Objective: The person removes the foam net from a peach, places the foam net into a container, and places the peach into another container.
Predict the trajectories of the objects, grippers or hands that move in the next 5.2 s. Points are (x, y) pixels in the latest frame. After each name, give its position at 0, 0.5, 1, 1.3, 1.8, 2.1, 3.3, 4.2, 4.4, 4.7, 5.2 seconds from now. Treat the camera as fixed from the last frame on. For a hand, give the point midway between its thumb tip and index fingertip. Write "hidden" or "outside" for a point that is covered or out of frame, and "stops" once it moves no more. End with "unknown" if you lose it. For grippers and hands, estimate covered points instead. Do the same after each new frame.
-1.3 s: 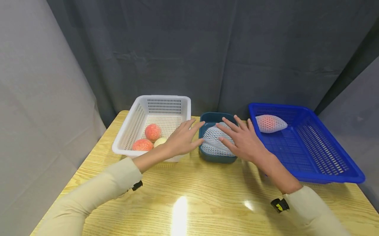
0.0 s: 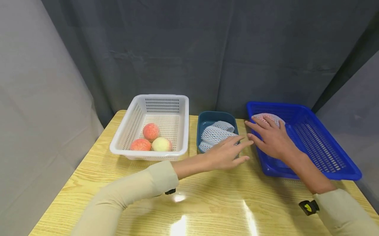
white foam net: (268, 119) (268, 119) (268, 119) (268, 119) (268, 119) (268, 119) (266, 121) (265, 123) (265, 123) (265, 124) (266, 127)
left hand: (254, 149) (268, 157) (276, 159) (281, 162) (283, 163) (283, 164) (282, 167) stops

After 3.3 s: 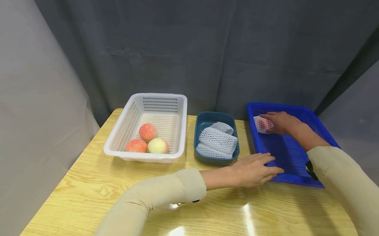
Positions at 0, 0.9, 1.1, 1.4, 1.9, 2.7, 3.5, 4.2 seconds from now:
red peach: (266, 124) (266, 125) (266, 126) (266, 126) (266, 128) (269, 131) (273, 126) (271, 117)
white foam net: (266, 125) (265, 126) (266, 126) (265, 127) (266, 130) (270, 134) (274, 128) (270, 118)

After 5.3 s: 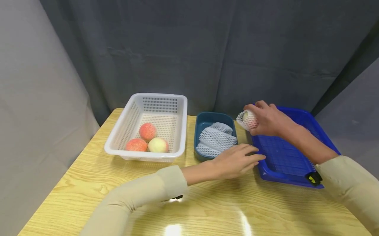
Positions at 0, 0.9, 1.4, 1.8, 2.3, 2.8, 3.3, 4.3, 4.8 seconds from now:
red peach: (252, 119) (239, 129) (235, 139) (232, 149) (227, 164) (222, 170) (219, 177) stops
white foam net: (250, 120) (238, 129) (234, 140) (231, 149) (226, 164) (222, 170) (218, 177) stops
left hand: (264, 159) (235, 150) (224, 153) (221, 158) (218, 161) (216, 163) (216, 165) stops
right hand: (251, 120) (240, 129) (236, 139) (234, 146) (232, 161) (227, 168) (223, 174) (220, 175) (218, 175)

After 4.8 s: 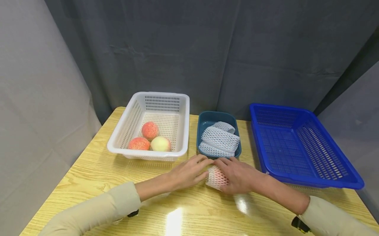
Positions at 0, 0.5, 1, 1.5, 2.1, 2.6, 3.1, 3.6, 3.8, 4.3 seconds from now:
left hand: (217, 165) (214, 165) (213, 164) (212, 165) (209, 165) (204, 166) (198, 167) (194, 170) (192, 170) (195, 169)
right hand: (221, 174) (220, 175) (220, 174) (221, 173) (224, 171) (230, 171) (236, 173) (242, 177) (245, 179) (242, 175)

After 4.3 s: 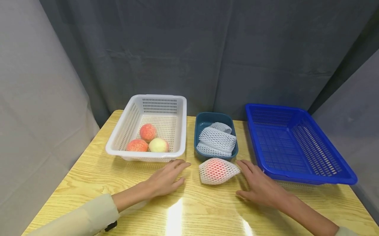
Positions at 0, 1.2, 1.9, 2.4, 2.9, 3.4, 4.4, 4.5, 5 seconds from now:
red peach: (216, 170) (213, 172) (218, 165) (220, 156) (219, 156) (216, 157) (212, 155) (210, 154) (205, 149)
white foam net: (218, 171) (212, 172) (216, 166) (218, 157) (217, 156) (215, 158) (213, 157) (213, 155) (212, 151)
left hand: (193, 169) (205, 164) (207, 159) (206, 155) (211, 154) (214, 155) (213, 155) (213, 153) (209, 149)
right hand: (240, 174) (217, 172) (224, 165) (226, 156) (224, 156) (223, 156) (220, 155) (221, 153) (221, 148)

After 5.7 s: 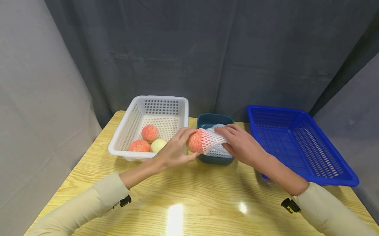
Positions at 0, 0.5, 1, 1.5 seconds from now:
red peach: (198, 142) (193, 138) (187, 132) hidden
white foam net: (211, 140) (211, 133) (212, 122) hidden
left hand: (203, 142) (198, 138) (192, 133) unknown
right hand: (224, 137) (224, 129) (224, 123) unknown

